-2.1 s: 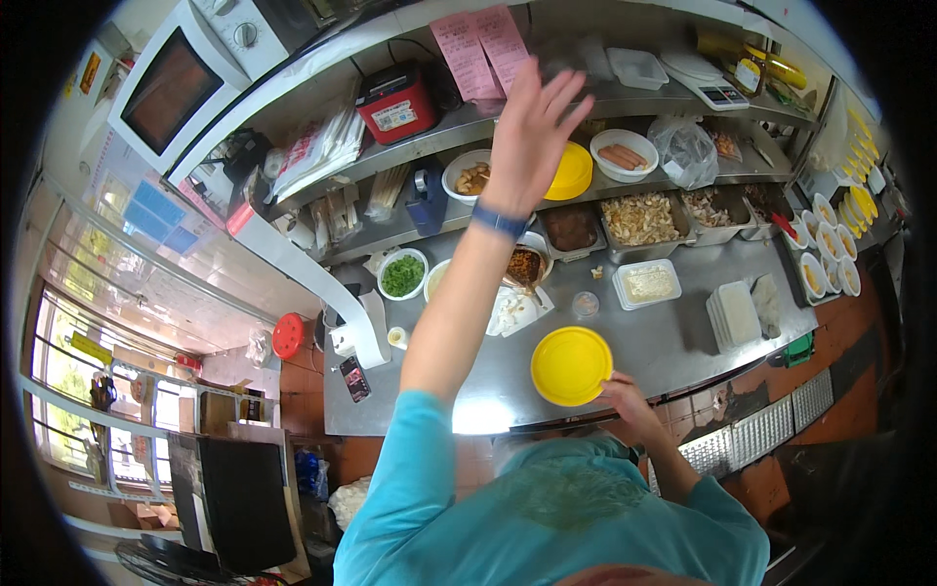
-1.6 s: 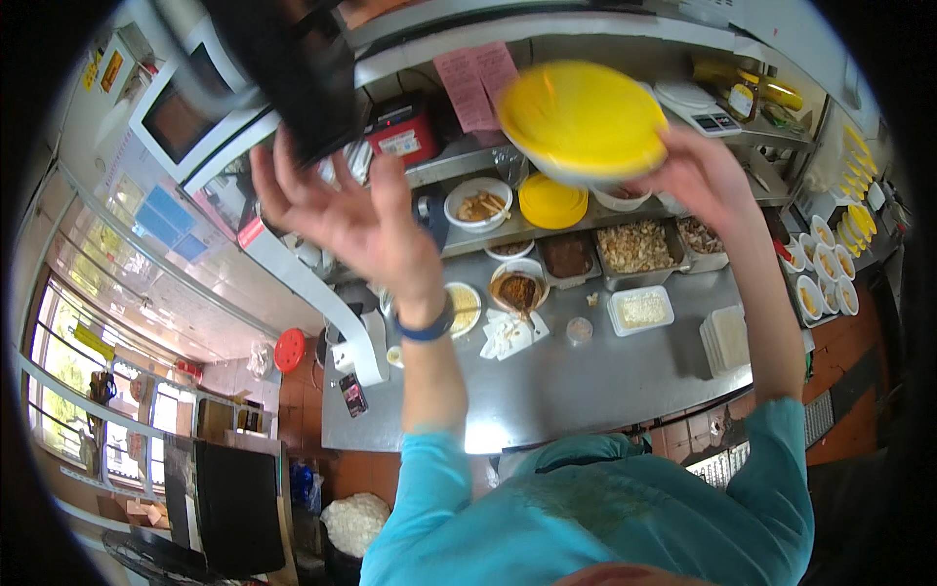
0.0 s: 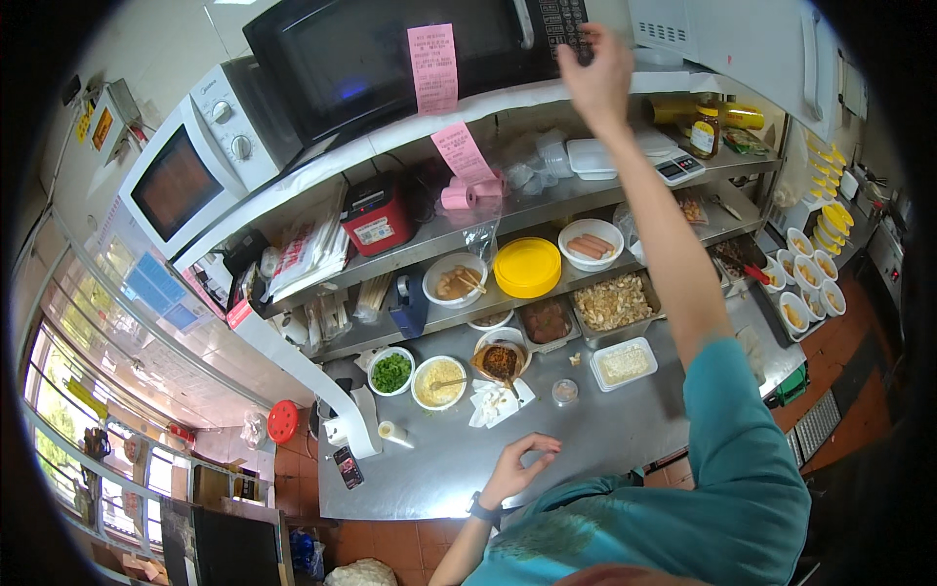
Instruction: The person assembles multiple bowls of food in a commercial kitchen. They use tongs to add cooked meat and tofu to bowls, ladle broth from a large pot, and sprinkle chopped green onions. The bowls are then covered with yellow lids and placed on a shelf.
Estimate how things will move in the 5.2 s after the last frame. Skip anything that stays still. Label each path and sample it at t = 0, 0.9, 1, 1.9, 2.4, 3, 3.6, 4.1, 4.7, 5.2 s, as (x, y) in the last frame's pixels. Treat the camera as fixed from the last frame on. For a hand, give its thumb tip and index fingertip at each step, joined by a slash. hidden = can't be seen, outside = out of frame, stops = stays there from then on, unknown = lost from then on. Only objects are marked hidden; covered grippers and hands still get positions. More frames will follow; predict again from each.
white bowl of tofu and toppings: hidden hidden hidden (839, 290) (831, 300) (799, 315) (773, 330) (778, 309) (751, 300) (755, 304)
steel tongs with red grips: (753, 271) (753, 271) (753, 271) (753, 271) (753, 271) (753, 271) (739, 263) (734, 264) (779, 283) (762, 271)
left hand: (552, 457)/(558, 445) (561, 481)/(566, 473) (560, 483)/(565, 475) (575, 488)/(579, 486) (669, 481)/(664, 482) (765, 338)/(749, 335) (721, 370)/(711, 368) (732, 346)/(723, 343) (711, 317)/(711, 320) (712, 328)/(712, 327)
right hand: (560, 44)/(585, 27) (561, 56)/(591, 36) (561, 56)/(591, 35) (776, 336)/(768, 345) (833, 315)/(824, 321) (805, 342)/(797, 341) (738, 271)/(748, 263) (738, 273)/(740, 273) (793, 297)/(793, 300) (776, 281)/(776, 283)

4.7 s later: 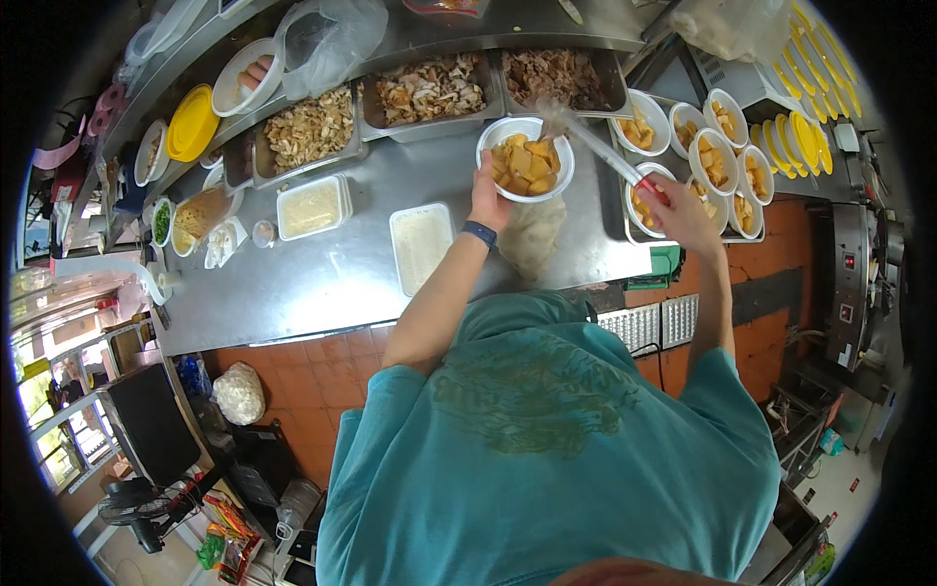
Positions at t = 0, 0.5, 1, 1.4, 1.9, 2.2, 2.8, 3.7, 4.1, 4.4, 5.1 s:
white bowl of tofu and toppings: (526, 160) (506, 177) (444, 190) (432, 179) (440, 170) (460, 180) (353, 236) (255, 270) (249, 255) (246, 256) (260, 234)
steel tongs with red grips: (608, 154) (560, 121) (442, 91) (483, 94) (520, 187) (517, 181) (463, 171) (323, 127) (327, 139) (337, 139) (336, 171)
left hand: (485, 153)/(501, 153) (468, 173)/(484, 167) (416, 196)/(439, 180) (408, 187)/(423, 175) (407, 178)/(433, 162) (416, 180)/(436, 168) (342, 236)/(362, 217) (289, 251)/(309, 235) (286, 239)/(306, 222) (282, 242)/(303, 228) (287, 222)/(310, 207)
right hand: (634, 191)/(639, 194) (592, 150)/(603, 152) (452, 106)/(474, 99) (512, 105)/(524, 97) (575, 200)/(579, 180) (569, 201)/(574, 184) (512, 185)/(520, 175) (340, 139)/(376, 134) (349, 148)/(373, 132) (358, 147)/(389, 131) (364, 190)/(385, 193)

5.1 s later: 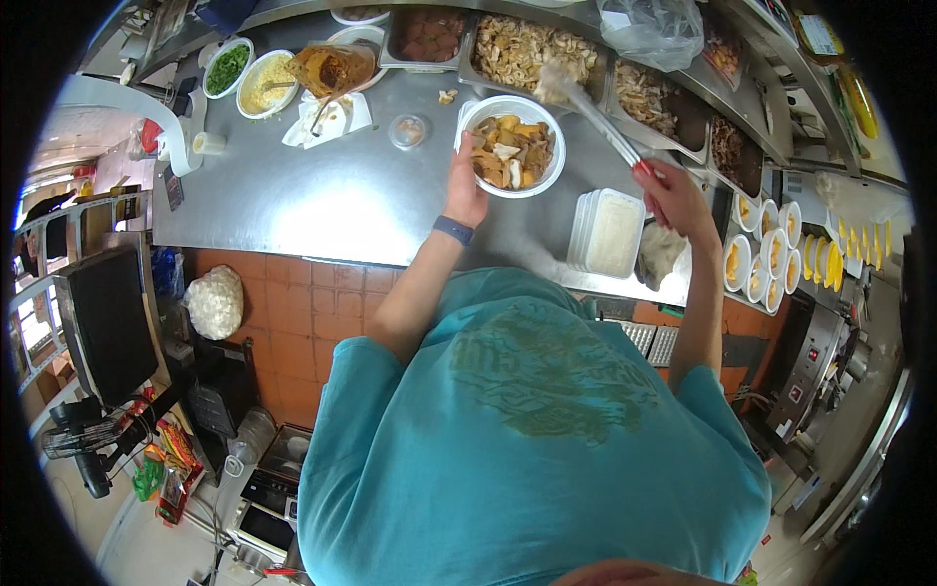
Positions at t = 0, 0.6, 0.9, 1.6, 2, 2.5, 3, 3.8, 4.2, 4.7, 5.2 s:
white bowl of tofu and toppings: (511, 146) (511, 153) (512, 163) (471, 221) (453, 215) (344, 249) (317, 298) (374, 231) (402, 228) (425, 197) (342, 258)
steel tongs with red grips: (612, 136) (573, 172) (566, 188) (569, 246) (591, 218) (576, 120) (581, 80) (439, 238) (474, 246) (537, 207) (580, 65)
left hand: (461, 136)/(483, 131) (465, 137)/(491, 132) (464, 151)/(488, 144) (424, 229)/(453, 202) (402, 226)/(430, 199) (296, 262)/(318, 235) (281, 316)/(297, 291) (325, 232)/(348, 217) (351, 216)/(380, 204) (372, 185)/(402, 175) (304, 274)/(323, 251)
right hand: (629, 172)/(628, 179) (603, 217)/(612, 211) (590, 228)/(602, 218) (600, 268)/(587, 278) (603, 223)/(585, 235) (575, 131)/(576, 142) (578, 97)/(594, 105) (481, 283)/(490, 272) (517, 292)/(521, 303) (572, 239)/(548, 251) (578, 75)/(608, 79)

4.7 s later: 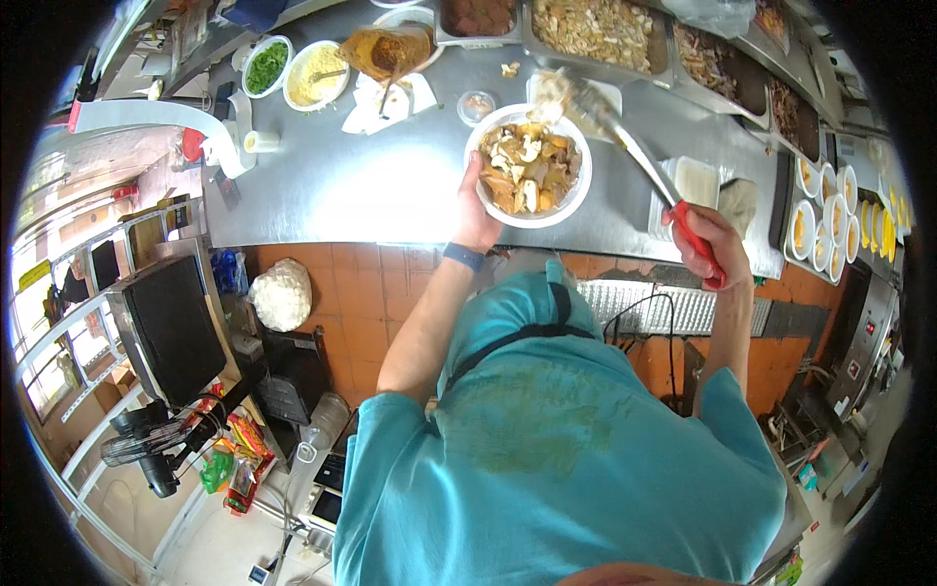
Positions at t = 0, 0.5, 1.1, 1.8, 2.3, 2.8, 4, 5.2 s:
white bowl of tofu and toppings: (529, 166) (442, 233) (416, 475) (430, 532) (441, 557) (433, 577) stops
steel tongs with red grips: (651, 173) (649, 30) hidden hidden hidden hidden hidden hidden
long red-handled tongs: hidden hidden (373, 566) (385, 547) (367, 554) (357, 575) stops
left hand: (473, 155)/(499, 144) (401, 252)/(417, 227) (431, 496)/(419, 478) (450, 546)/(447, 535) (458, 571)/(462, 560) outside/(452, 580) (448, 585)/(445, 578) outside/(443, 582)
right hand: (688, 205)/(665, 217) (650, 41)/(677, 44) (337, 491)/(332, 490) (372, 538)/(372, 547) (354, 546)/(348, 547) (337, 566)/(331, 562) (337, 563)/(332, 563) (346, 565)/(342, 565)

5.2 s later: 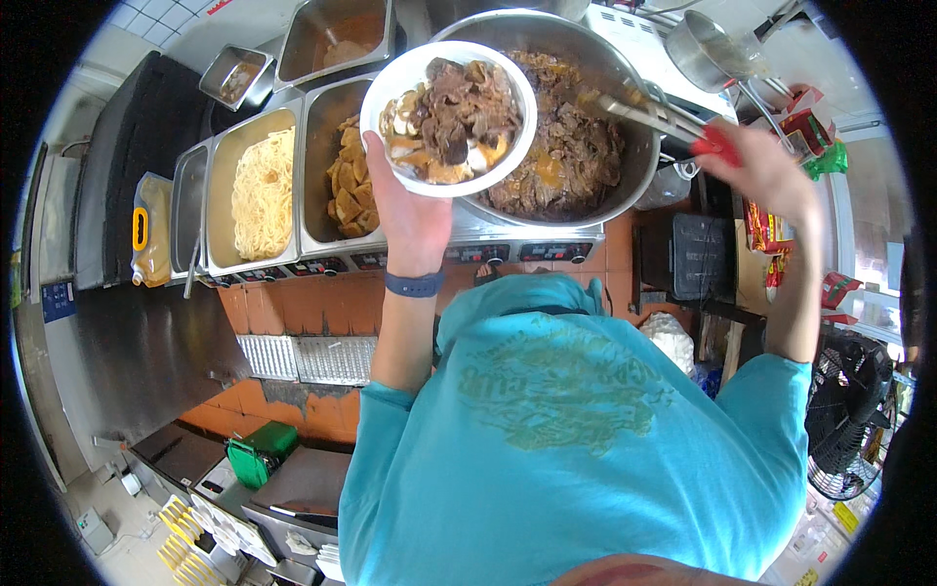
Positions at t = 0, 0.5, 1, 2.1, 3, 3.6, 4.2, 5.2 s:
white bowl of tofu and toppings: (448, 119) (454, 108) (468, 91) (401, 16) (413, 8) (417, 12) (420, 15) outside
long red-handled tongs: (671, 125) (628, 129) stops
left hand: (368, 135)/(399, 106) (371, 135)/(401, 107) (384, 129)/(404, 111) (339, 34)/(368, 17) (339, 11)/outside unknown
right hand: (698, 161)/(708, 132) outside outside outside (820, 60)/(804, 15) (751, 2)/outside outside outside

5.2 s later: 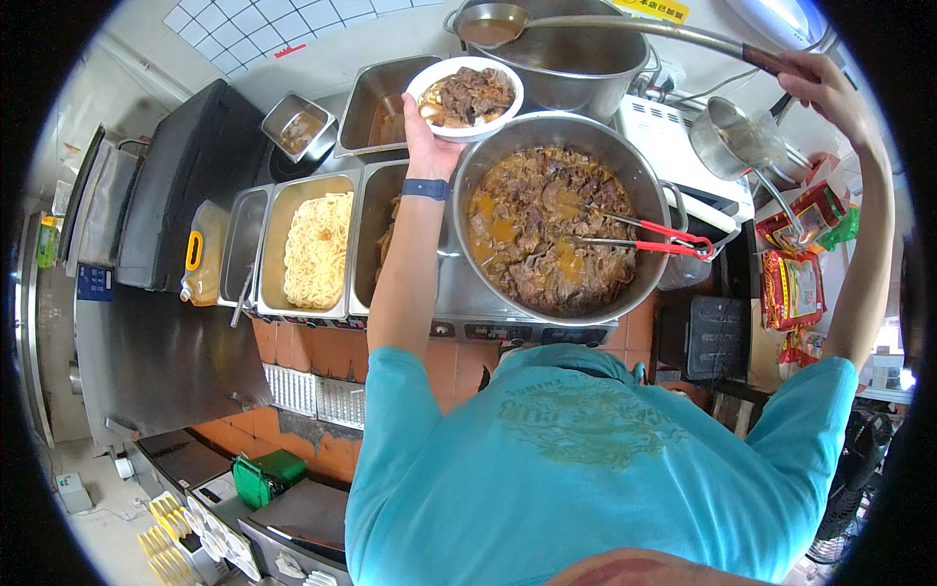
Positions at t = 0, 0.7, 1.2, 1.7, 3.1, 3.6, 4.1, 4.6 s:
white bowl of tofu and toppings: (463, 98) (467, 103) (418, 206) (409, 478) outside stops
long steel ladle: (637, 26) (656, 46) (641, 52) hidden hidden hidden hidden hidden
left hand: (403, 95)/(442, 83) (408, 97)/(446, 87) (357, 213)/(388, 179) (385, 487)/(376, 454) outside outside outside outside
right hand: (778, 79)/(777, 58) (804, 155)/(802, 118) (659, 44)/(665, 38) (479, 155)/(451, 136) outside outside outside outside

